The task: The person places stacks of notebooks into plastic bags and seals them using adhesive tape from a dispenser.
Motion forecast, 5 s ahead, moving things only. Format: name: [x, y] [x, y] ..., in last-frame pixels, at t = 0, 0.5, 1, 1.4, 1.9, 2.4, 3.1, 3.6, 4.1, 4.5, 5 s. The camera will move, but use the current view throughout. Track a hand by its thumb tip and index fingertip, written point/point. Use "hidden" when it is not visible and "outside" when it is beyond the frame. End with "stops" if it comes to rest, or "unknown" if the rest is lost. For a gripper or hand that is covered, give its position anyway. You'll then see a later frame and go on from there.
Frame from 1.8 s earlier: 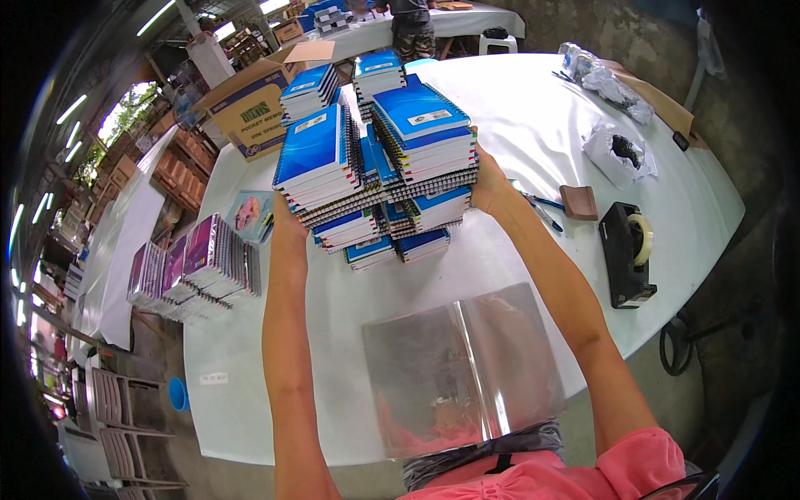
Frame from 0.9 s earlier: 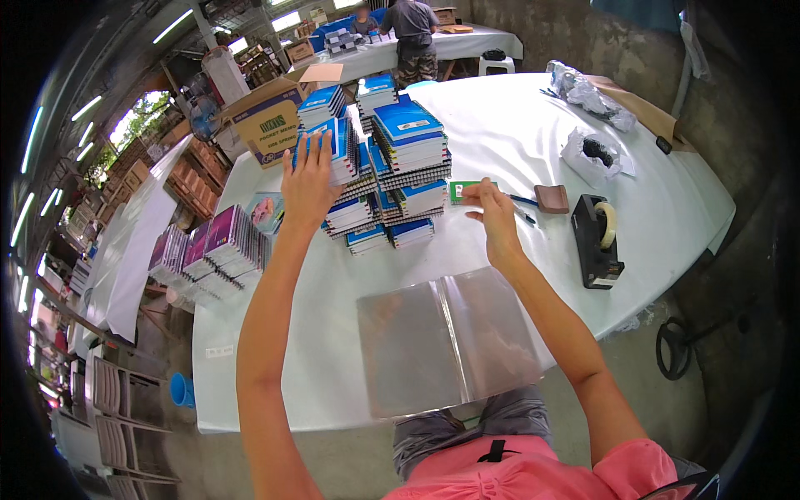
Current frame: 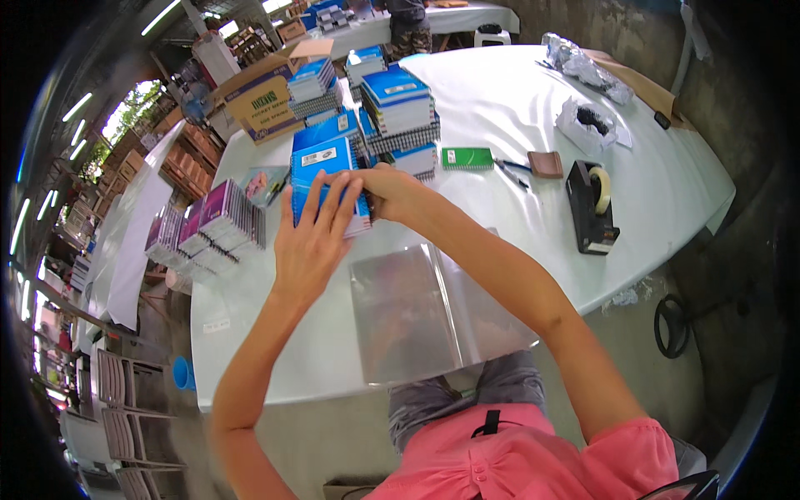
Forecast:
small stack of blue spiral notebooks: [329, 185] [442, 299] [442, 301] [444, 316] [433, 295] [438, 300] stops
left hand: [349, 239]/[351, 174] [456, 331]/[400, 262] [435, 330]/[413, 281] [434, 345]/[418, 313] [416, 293]/[408, 283] [410, 299]/[406, 283] [408, 301]/[405, 286] [393, 305]/[385, 286] [381, 323]/[376, 301] [380, 324]/[378, 301] unknown
right hand: [337, 169]/[342, 179] [448, 332]/[457, 269] [451, 329]/[460, 268] [452, 343]/[460, 281] [430, 283]/[447, 286] [460, 294]/[459, 300] [466, 288]/[459, 294] [494, 283]/[501, 279] [512, 284]/[528, 284] [518, 293]/[530, 286] [524, 290]/[529, 284]

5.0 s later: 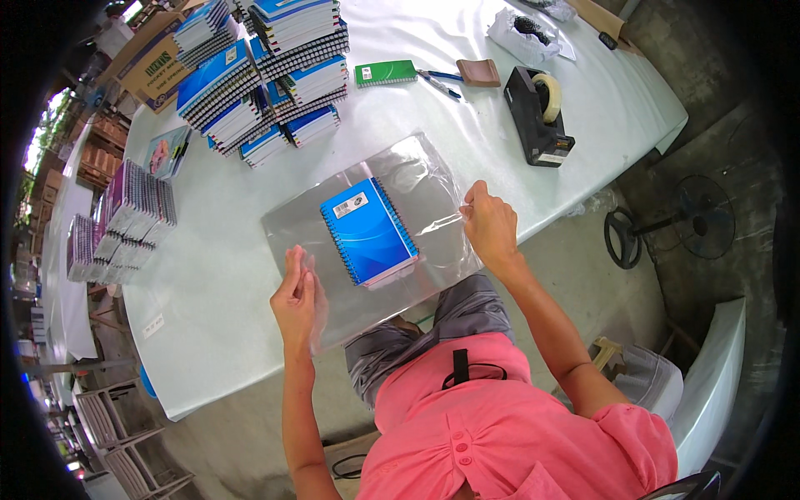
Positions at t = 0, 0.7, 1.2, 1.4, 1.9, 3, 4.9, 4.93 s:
clear plastic wrapping sheet: [378, 237] [378, 238] [377, 239] [382, 237] [381, 242] [366, 234] [340, 260] [342, 258]
right hand: [467, 208]/[473, 202] [471, 223]/[481, 209] [472, 223]/[479, 206] [471, 225]/[484, 204] [485, 249]/[490, 235] [407, 293]/[399, 271] [379, 249]/[372, 238] [378, 249]/[372, 239]

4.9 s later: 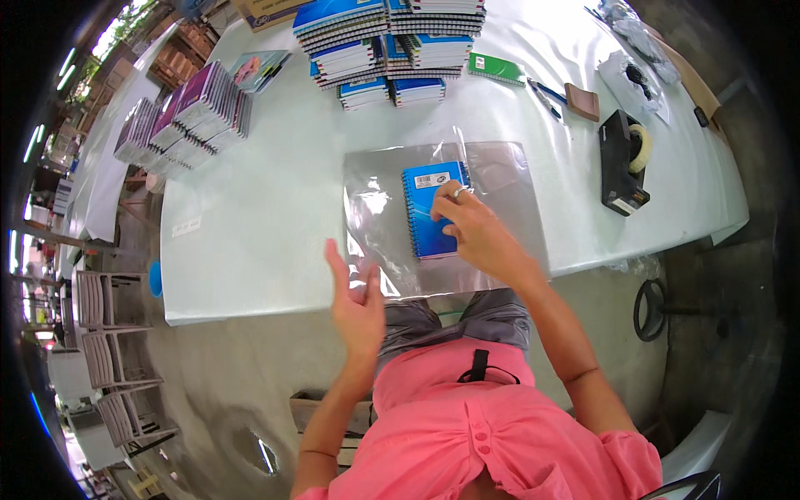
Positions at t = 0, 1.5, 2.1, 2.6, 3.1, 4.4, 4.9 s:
clear plastic wrapping sheet: [415, 222] [440, 212] [432, 213] [435, 215] [443, 216] stops
left hand: [377, 280]/[341, 245] [433, 198]/[405, 178] [397, 205]/[389, 196] [435, 198]/[424, 151] [410, 203]/[444, 201] [437, 197]/[474, 122] [428, 201]/[495, 135]
right hand: [448, 228]/[446, 216] [433, 228]/[444, 224] [430, 232]/[444, 231] [434, 229]/[441, 226] [431, 229]/[438, 223] [488, 229]/[466, 215] [643, 182]/[639, 187]

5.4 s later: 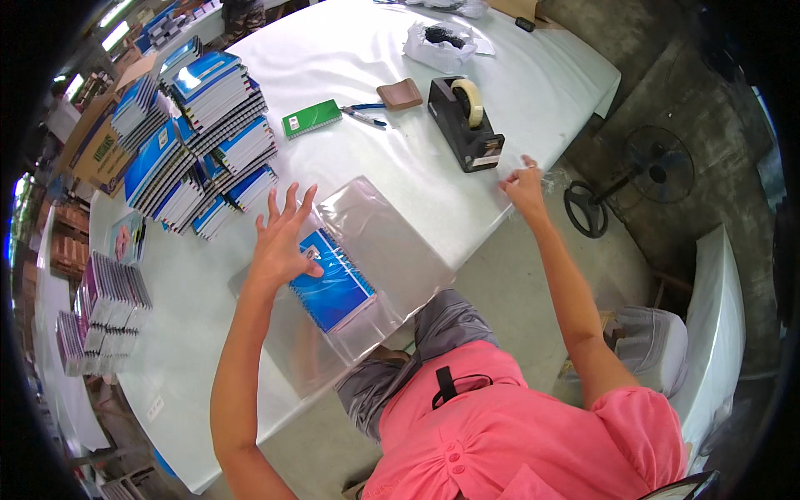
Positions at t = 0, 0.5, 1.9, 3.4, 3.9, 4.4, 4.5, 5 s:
small stack of blue spiral notebooks: [330, 282] [329, 282] [328, 284] [330, 284] [331, 283] [326, 282] [332, 286] [310, 286]
clear plastic wrapping sheet: [333, 288] [332, 288] [332, 290] [334, 289] [336, 288] [329, 284] [331, 283] [309, 281]
strip of clear adhesive tape: hidden [489, 158] [489, 147] [321, 269] [328, 273] hidden hidden hidden
right hand: [494, 180]/[497, 175] [493, 166]/[491, 159] [495, 151]/[496, 152] [324, 288]/[346, 270] [334, 285]/[354, 255] [328, 286]/[330, 248] [335, 295]/[325, 240] [355, 278]/[309, 217]

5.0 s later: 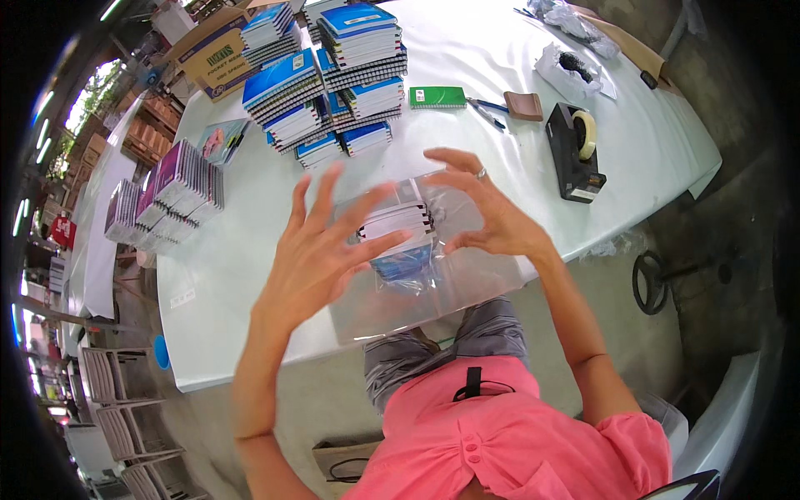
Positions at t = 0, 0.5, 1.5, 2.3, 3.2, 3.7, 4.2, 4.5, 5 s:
left hand: [363, 257]/[381, 206] [328, 249]/[348, 204] [338, 238]/[314, 178] [381, 272]/[368, 234] [375, 253]/[378, 228] [378, 225]/[377, 194] [375, 259]/[385, 215] [371, 276]/[390, 217] [365, 271]/[387, 220]
right hand: [439, 250]/[423, 178] [439, 268]/[423, 194] [418, 256]/[415, 216] [418, 279]/[421, 219] [406, 235]/[407, 225] [403, 219]/[400, 198] [410, 229]/[390, 216] [429, 268]/[399, 244] [592, 160]/[592, 169]

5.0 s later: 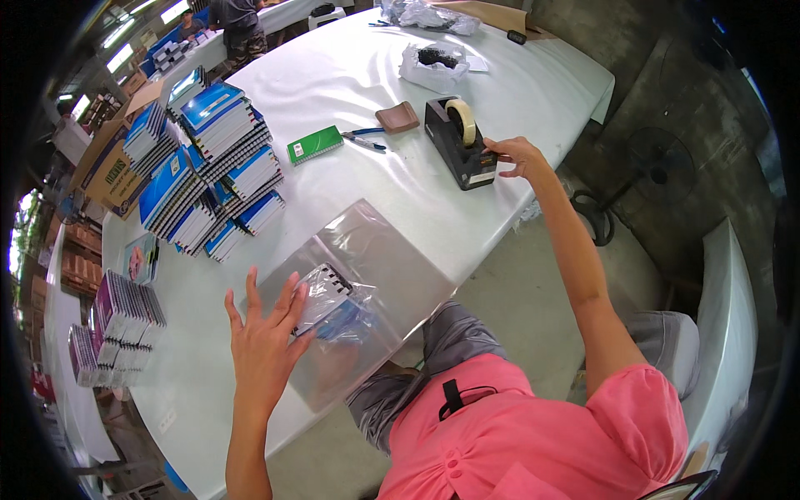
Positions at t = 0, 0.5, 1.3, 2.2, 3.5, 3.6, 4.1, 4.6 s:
small stack of blue spiral notebooks: [325, 304] [320, 306] [320, 303] [329, 310] [303, 334] [303, 334] [307, 325] [305, 325]
clear plastic wrapping sheet: [329, 306] [324, 309] [319, 304] [320, 315] [301, 331] [301, 331] [305, 323] [303, 323]
strip of clear adhesive tape: hidden [495, 174] [331, 316] hidden hidden hidden hidden hidden
left hand: [304, 339]/[302, 286] [302, 339]/[299, 288] [313, 324]/[302, 270] [201, 310]/[182, 296] [249, 324]/[229, 291] [228, 336]/[207, 306] [309, 359]/[284, 330] [322, 348]/[293, 315]
right hand: [482, 141]/[487, 149] [487, 175]/[488, 179] [329, 318]/[342, 329] [336, 310]/[292, 291] [333, 282]/[325, 280] [347, 264]/[331, 253] [343, 331]/[313, 306] [325, 328]/[303, 315]

